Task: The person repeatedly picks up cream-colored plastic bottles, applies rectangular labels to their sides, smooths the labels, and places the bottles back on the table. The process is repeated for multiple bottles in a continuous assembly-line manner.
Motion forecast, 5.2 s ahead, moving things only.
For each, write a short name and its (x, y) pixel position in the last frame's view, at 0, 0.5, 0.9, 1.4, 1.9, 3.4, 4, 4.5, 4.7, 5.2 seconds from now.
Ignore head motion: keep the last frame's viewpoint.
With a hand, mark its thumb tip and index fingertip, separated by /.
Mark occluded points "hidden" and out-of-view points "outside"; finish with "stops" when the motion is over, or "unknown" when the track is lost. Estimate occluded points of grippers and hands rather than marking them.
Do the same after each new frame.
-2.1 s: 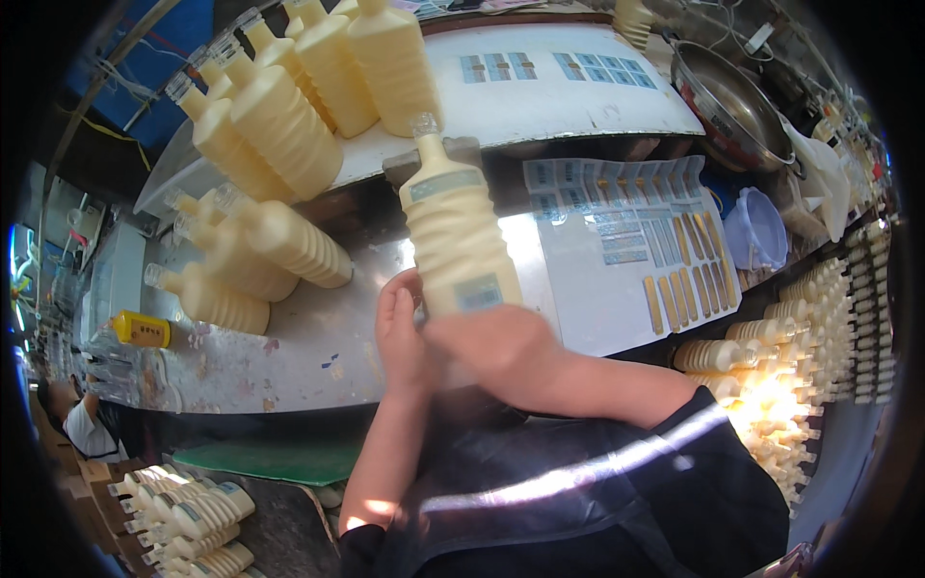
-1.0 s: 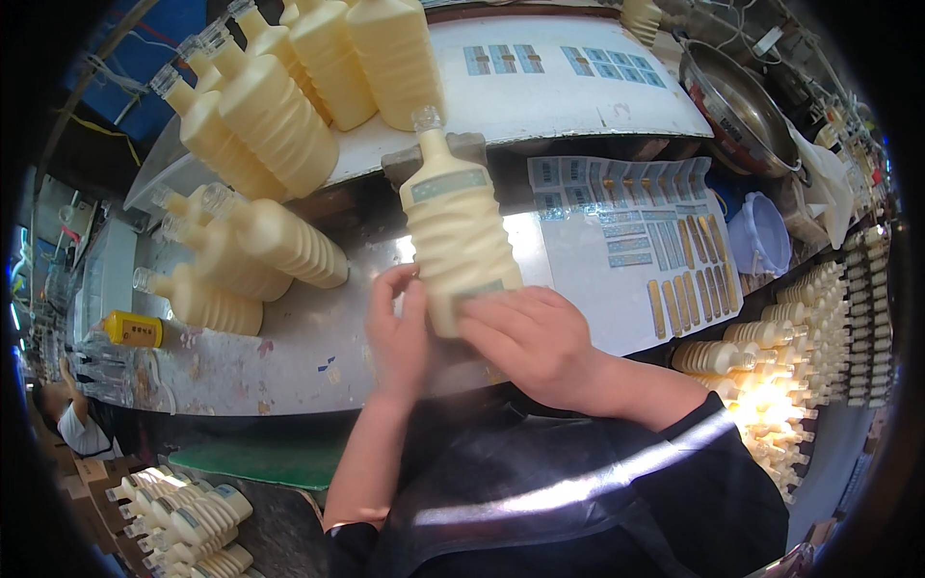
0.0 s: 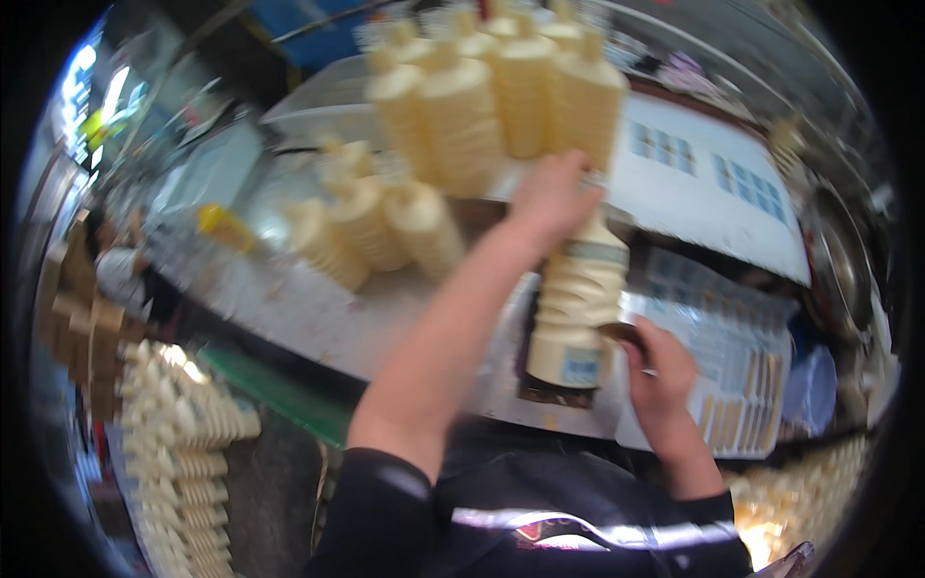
cream ribbed bottle: (578, 301) (292, 502) (205, 487) (212, 452) (197, 461) hidden hidden hidden hidden hidden
cream ribbed bottle: (426, 231) (426, 231) (426, 231) (426, 231) (432, 236) (587, 293) (594, 301) stops
brown scraper card: (623, 338) (655, 281) (575, 226) (541, 242) (430, 226) (673, 459) (666, 471) (660, 482) (655, 470) (639, 344)
gold strip label: hidden hidden hidden hidden hidden (697, 411) (689, 422) (664, 426) (664, 388) (594, 259)
left hand: (601, 189)/(582, 167) (285, 401)/(251, 403) (157, 460)/(153, 467) (166, 442)/(160, 448) (270, 368)/(233, 344) (574, 335)/(554, 262) (627, 437)/(649, 423) (653, 447)/(668, 416) (652, 395)/(665, 375) (590, 255)/(589, 243)
right hand: (627, 352)/(635, 331) (659, 271)/(661, 228) (590, 223)/(569, 186) (558, 219)/(535, 207) (389, 190)/(416, 164) (697, 420)/(701, 410) (676, 462)/(688, 442) (670, 438)/(667, 431) (673, 409)/(668, 387) (625, 271)/(614, 271)

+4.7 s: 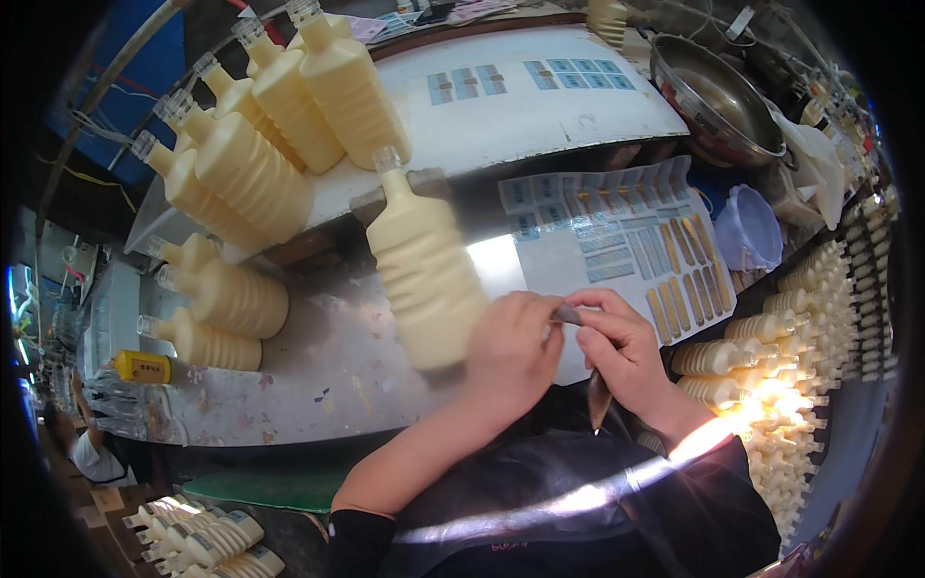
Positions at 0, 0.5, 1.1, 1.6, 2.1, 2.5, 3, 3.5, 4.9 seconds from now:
brown scraper card: (598, 400) (504, 292) (489, 285) (477, 290) (477, 285) (478, 286) (477, 286) (489, 280) (481, 282)
gold strip label: (568, 314) (407, 242) (417, 235) stops
left hand: (555, 329)/(554, 304) (402, 239)/(398, 227) (390, 242)/(378, 246) (381, 245)/(377, 248) (387, 241)/(380, 245) (388, 241)/(381, 245) (387, 240)/(382, 244) (388, 242)/(380, 247) (409, 235)/(385, 224)
right hand: (581, 333)/(565, 314) (449, 232)/(443, 237) (442, 225)/(449, 235) (437, 224)/(450, 233) (439, 217)/(450, 228) (440, 216)/(448, 228) (439, 216)/(449, 228) (441, 214)/(449, 216) (430, 223)/(448, 209)

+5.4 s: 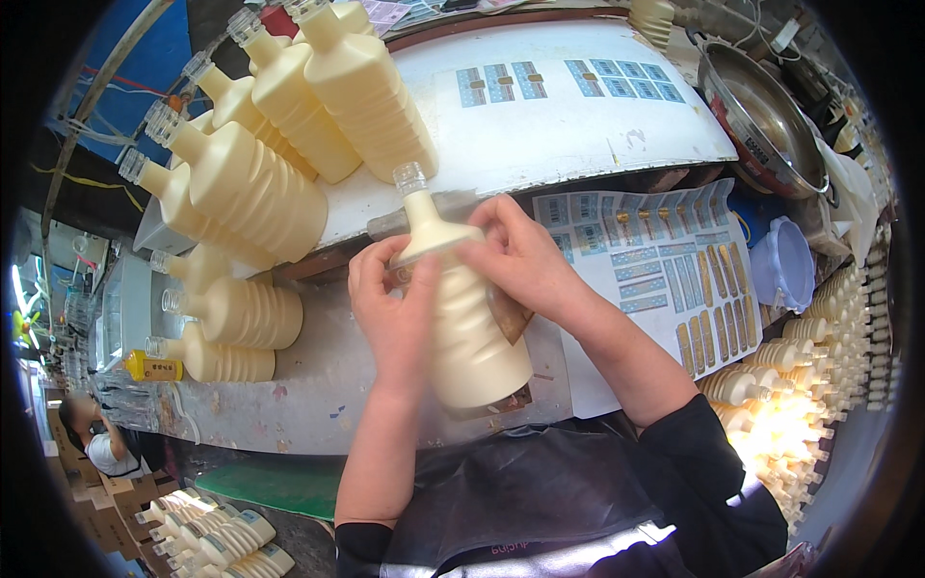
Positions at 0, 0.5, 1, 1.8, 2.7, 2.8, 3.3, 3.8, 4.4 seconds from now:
brown scraper card: (510, 315) (511, 314) (517, 309) (446, 227) (500, 314) (499, 314) (505, 317) (530, 314) (513, 312)
left hand: (428, 259)/(404, 243) (432, 261)/(406, 245) (429, 259)/(401, 242) (410, 253)/(401, 241) (390, 257)/(413, 243) (392, 256)/(412, 244) (399, 256)/(415, 245) (371, 268)/(418, 243) (413, 247)/(427, 242)
right hand: (457, 251)/(477, 231) (460, 248)/(477, 231) (465, 240)/(469, 232) (458, 236)/(461, 198) (455, 248)/(473, 227) (455, 248)/(473, 227) (460, 251)/(478, 228) (485, 244)/(483, 223) (461, 253)/(485, 230)

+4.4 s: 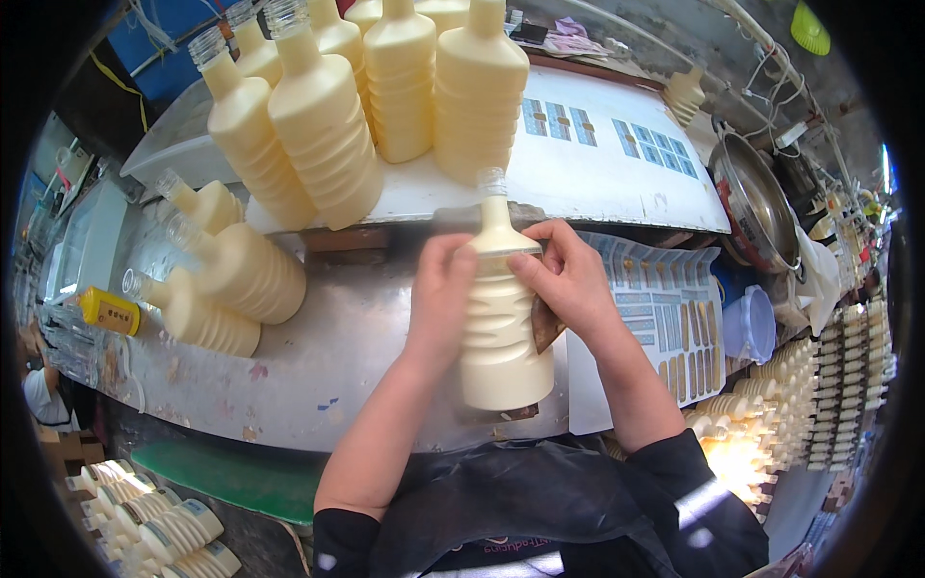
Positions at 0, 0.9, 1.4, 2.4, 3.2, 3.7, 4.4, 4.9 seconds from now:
cream ribbed bottle: (503, 315) (499, 315) (494, 317) (487, 316) (484, 311) (506, 297) (485, 302) (496, 298)
brown scraper card: (545, 324) (538, 327) (496, 272) (543, 209) (520, 202) (499, 192) (535, 205) (551, 202)
gold strip label: (496, 264) (494, 263) (494, 263) (492, 262) (481, 259) (485, 256) (489, 251) (499, 246)
left hand: (463, 245)/(472, 244) (465, 254)/(466, 246) (449, 248)/(464, 243) (444, 255)/(456, 243) (505, 314)/(469, 276) (545, 305)/(468, 259) (460, 244)/(459, 244) (790, 526)/(797, 510)
right hand: (513, 261)/(529, 246) (508, 263)/(526, 246) (523, 299)/(521, 283) (544, 220)/(547, 185) (532, 211)/(535, 179) (509, 197)/(508, 167) (536, 210)/(547, 178) (549, 212)/(551, 176)

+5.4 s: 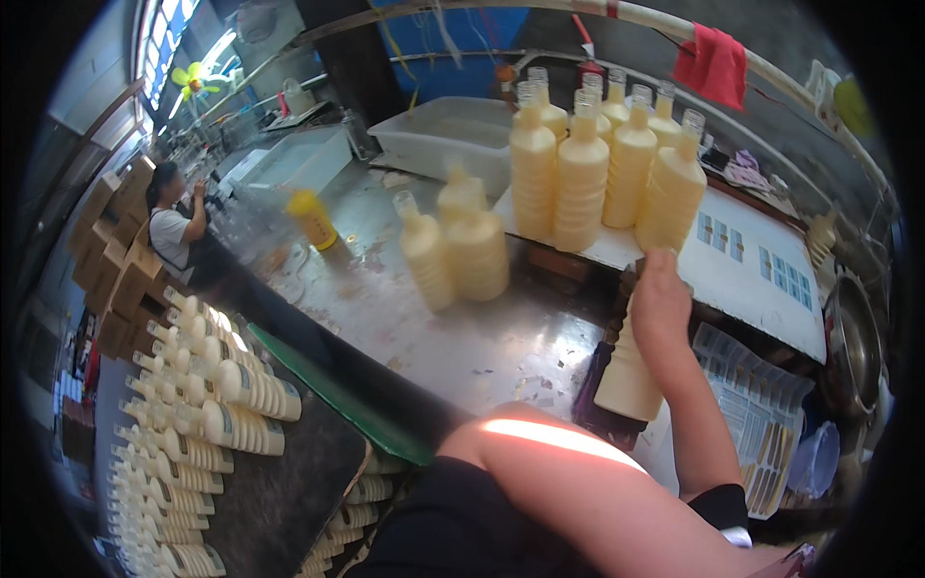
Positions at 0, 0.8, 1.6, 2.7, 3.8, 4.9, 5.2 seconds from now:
brown scraper card: (645, 270) (694, 298) (666, 265) (686, 288) (736, 327) (713, 407) (696, 430)
blue rectangular label: (766, 266) (766, 266) (766, 266) (766, 266) (766, 266) (710, 323) (638, 392)
right hand: (651, 276)/(654, 257) (699, 298)/(708, 283) (672, 269)/(676, 257) (694, 298)/(702, 277) (750, 292)/(749, 297) (709, 356)/(706, 347) (649, 430)/(647, 415)

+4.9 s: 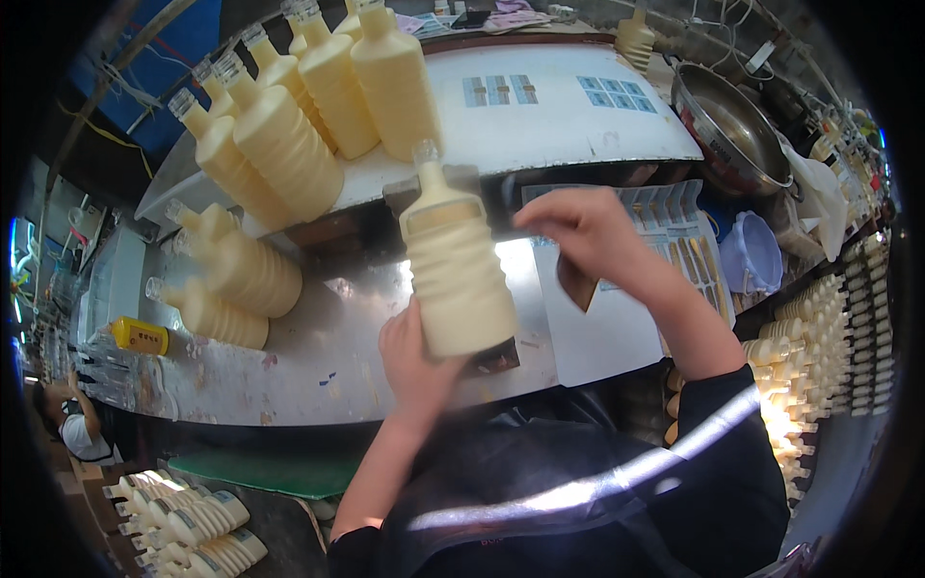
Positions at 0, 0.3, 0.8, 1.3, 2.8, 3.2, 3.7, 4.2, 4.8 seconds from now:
brown scraper card: (577, 282) (573, 314) (566, 361) (537, 371) (534, 369) (540, 365) (535, 367) (519, 304) (547, 331)
blue rectangular label: (510, 198) (463, 328) (474, 330) stops
left hand: (470, 349)/(412, 293) (455, 343)/(406, 291) (426, 323)/(407, 288) (444, 323)/(409, 290) (428, 326)/(409, 289) (430, 322)/(408, 288) (442, 323)/(411, 287) (457, 332)/(406, 289) (445, 337)/(413, 295)
right hand: (537, 231)/(527, 222) (515, 345)/(499, 336) (531, 323)/(517, 299) (487, 324)/(491, 298) (496, 310)/(487, 288) (497, 309)/(488, 285) (495, 310)/(486, 288) (525, 299)/(512, 280) (541, 294)/(523, 287)

